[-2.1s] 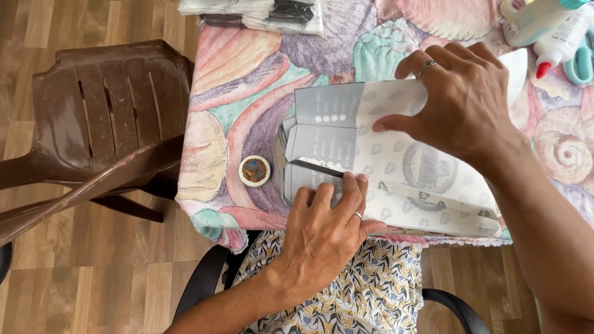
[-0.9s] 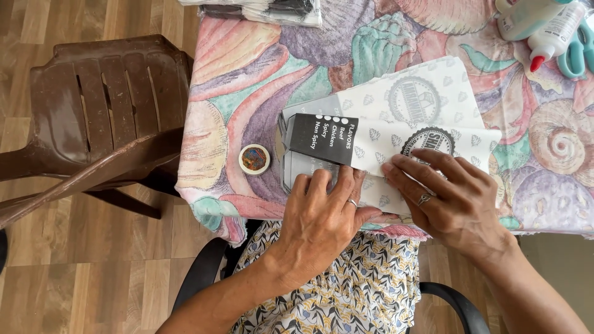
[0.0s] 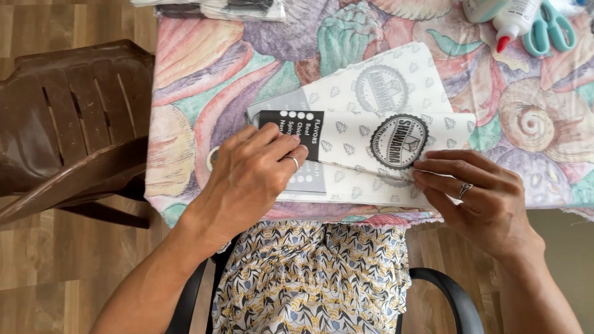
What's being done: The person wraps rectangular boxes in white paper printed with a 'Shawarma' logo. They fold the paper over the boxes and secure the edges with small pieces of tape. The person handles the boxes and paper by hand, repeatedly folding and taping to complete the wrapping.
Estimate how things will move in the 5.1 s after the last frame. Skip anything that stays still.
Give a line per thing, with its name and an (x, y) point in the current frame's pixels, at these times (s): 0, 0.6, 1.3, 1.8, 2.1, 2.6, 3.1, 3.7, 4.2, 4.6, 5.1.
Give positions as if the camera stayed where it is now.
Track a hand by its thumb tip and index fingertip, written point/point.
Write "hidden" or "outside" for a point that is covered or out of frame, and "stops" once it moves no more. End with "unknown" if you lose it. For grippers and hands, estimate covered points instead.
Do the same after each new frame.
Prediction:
Shawarma-printed paper wrapper: (365, 141) (361, 141) (355, 141) (356, 138) (370, 125) (359, 139) (363, 143) (351, 145) (349, 139) (348, 138) (344, 149)
small round jar with cream rim: (215, 160) (215, 160) (215, 160) (215, 160) (215, 160) (300, 112) (246, 98) (309, 108) (461, 123) (446, 160) (312, 100)
left hand: (286, 150)/(296, 150) (284, 143)/(293, 155) (305, 151)/(321, 154) (360, 233)/(347, 156) (317, 176)/(327, 148) (317, 188)/(343, 163) (321, 187)/(347, 159) (297, 186)/(345, 159) (304, 180)/(349, 157) (313, 180)/(363, 157) (313, 178)/(360, 155)
right hand: (419, 183)/(414, 179) (425, 189)/(425, 180) (435, 196)/(431, 188) (436, 190)/(405, 178) (256, 170)/(238, 155) (301, 126)/(287, 112) (258, 118)/(238, 102) (325, 127)/(308, 115) (456, 147)/(458, 127) (440, 179)/(435, 159) (320, 128)/(302, 111)

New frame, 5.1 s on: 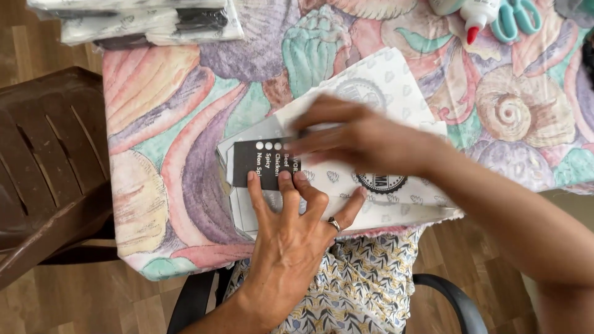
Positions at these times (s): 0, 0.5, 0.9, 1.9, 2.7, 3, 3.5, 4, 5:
Shawarma-printed paper wrapper: (342, 173) (348, 171) (368, 167) (177, 158) stops
Shawarma-printed paper wrapper: (371, 93) (371, 93) (371, 93) (347, 164) (346, 157) (346, 155) (347, 156) (347, 154) (342, 154)
small round jar with cream rim: (304, 139) (467, 143) (469, 142) (473, 136) stops
left hand: (314, 210)/(362, 185) (318, 210)/(346, 186) (306, 157)/(324, 173) (316, 238)/(302, 221) (322, 228)/(303, 220) (325, 229)/(302, 223) (323, 222)/(302, 225) (319, 225)/(303, 222) (308, 209)/(297, 220)
right hand: (315, 161)/(294, 146) (463, 155)/(475, 129) (462, 150)/(472, 126) (388, 237)/(390, 217) (396, 224)/(389, 217) (396, 225)/(392, 213) (393, 220)/(391, 211) (393, 216)/(393, 211) (330, 218)/(332, 216)

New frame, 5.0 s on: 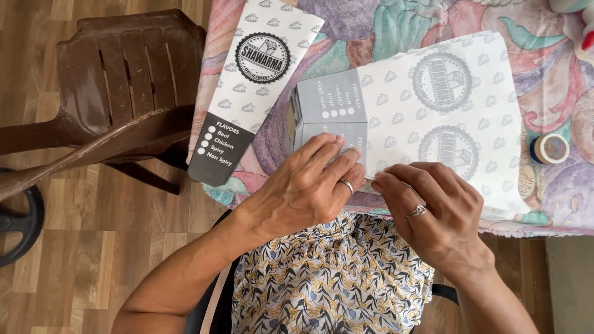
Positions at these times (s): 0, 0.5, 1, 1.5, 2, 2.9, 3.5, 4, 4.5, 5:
Shawarma-printed paper wrapper: (410, 121) (408, 122) (412, 124) (409, 123) (412, 124) (417, 125) (417, 127) (423, 126) (421, 124) (418, 126)
left hand: (362, 164)/(348, 173) (320, 171)/(305, 168) (324, 172)/(313, 168) (323, 161)/(306, 168) (339, 180)/(344, 173) (368, 237)/(410, 184) (353, 188)/(446, 192) (344, 189)/(453, 197) (353, 190)/(451, 193) (355, 192)/(450, 195)
right hand: (380, 181)/(383, 178) (380, 181)/(379, 184) (385, 185)/(382, 186) (379, 182)/(385, 180) (376, 176)/(392, 181) (429, 185)/(436, 189) (472, 198)/(476, 194) (489, 206)/(490, 198) (484, 201)/(487, 200) (496, 203)/(508, 194)

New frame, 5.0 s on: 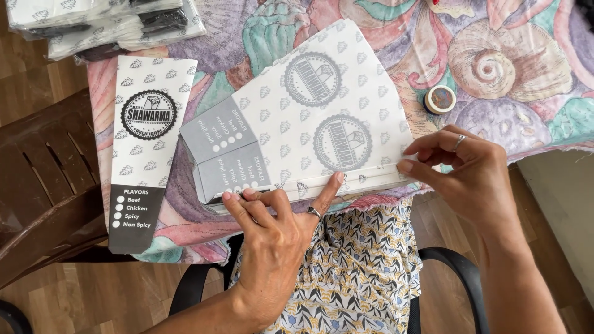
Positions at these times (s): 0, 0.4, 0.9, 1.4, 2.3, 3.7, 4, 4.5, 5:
small round jar with cream rim: (440, 99) (438, 98) (398, 167) (418, 167) (394, 169) hidden hidden (182, 185) (187, 183)
left hand: (261, 206)/(344, 177) (265, 202)/(342, 174) (273, 204)/(339, 172) (278, 202)/(340, 170) (280, 201)/(342, 169) (314, 207)/(303, 193) (210, 203)/(203, 193) (205, 198)/(193, 188) (273, 216)/(271, 206)
right hand: (400, 166)/(407, 154) (423, 110)/(438, 103) (396, 191)/(395, 173) (403, 191)/(406, 168) (384, 197)/(387, 174) (326, 198)/(324, 191) (320, 201)/(318, 187) (322, 205)/(318, 188) (324, 180)/(310, 184)

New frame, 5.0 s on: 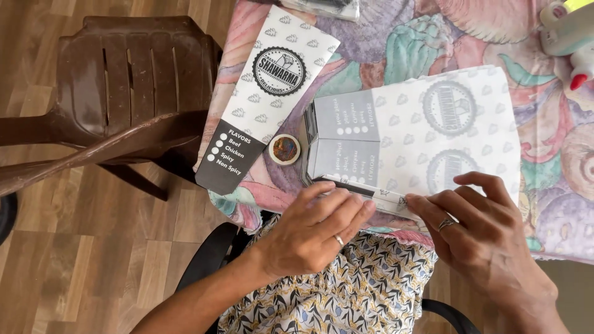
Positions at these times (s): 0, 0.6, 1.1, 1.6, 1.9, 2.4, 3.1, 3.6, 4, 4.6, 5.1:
Shawarma-printed paper wrapper: (416, 142) (415, 143) (415, 143) (411, 132) (412, 133) (405, 143) (412, 152) (414, 156) (416, 159) stops
left hand: (354, 213)/(367, 204) (353, 211)/(370, 206) (363, 210)/(371, 204) (384, 220)/(378, 178) (384, 223)/(372, 180) (383, 211)/(371, 169) (363, 173)/(356, 166) (345, 162)/(348, 162) (342, 159)/(348, 165) (349, 159)/(341, 177) (362, 178)/(364, 182)
right hand: (419, 201)/(408, 200) (426, 202)/(399, 205) (498, 177)/(495, 173) (401, 206)/(398, 198) (420, 82)/(415, 83) (442, 117)/(445, 117) (399, 186)/(397, 184) (440, 204)/(439, 199) (454, 215)/(454, 207) (454, 215)/(458, 201) (479, 230)/(478, 222)

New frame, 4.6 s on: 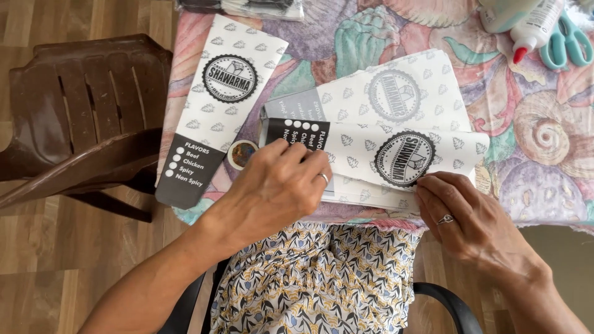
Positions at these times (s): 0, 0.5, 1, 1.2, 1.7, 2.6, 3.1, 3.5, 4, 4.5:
Shawarma-printed paper wrapper: (371, 153) (373, 156) (378, 153) (373, 151) (378, 148) (378, 154) (364, 154) (354, 158) (357, 160) (355, 154)
small round jar with cream rim: (242, 154) (242, 154) (242, 154) (242, 154) (242, 154) (267, 112) (442, 138) (312, 126) (322, 125) (435, 136)
left hand: (308, 160)/(303, 179) (326, 178)/(327, 181) (347, 173)/(337, 181) (349, 184)/(354, 176) (367, 202)/(353, 170) (337, 194)/(365, 173) (323, 194)/(363, 181) (319, 191)/(359, 177) (324, 194)/(361, 179) (320, 190)/(358, 183)
right hand: (418, 202)/(418, 188) (442, 213)/(439, 206) (456, 207)/(435, 200) (454, 205)/(424, 198) (248, 173)/(239, 159) (270, 132)/(255, 118) (438, 157)/(429, 139) (327, 137)/(310, 129) (329, 142)/(318, 134) (433, 150)/(421, 136)

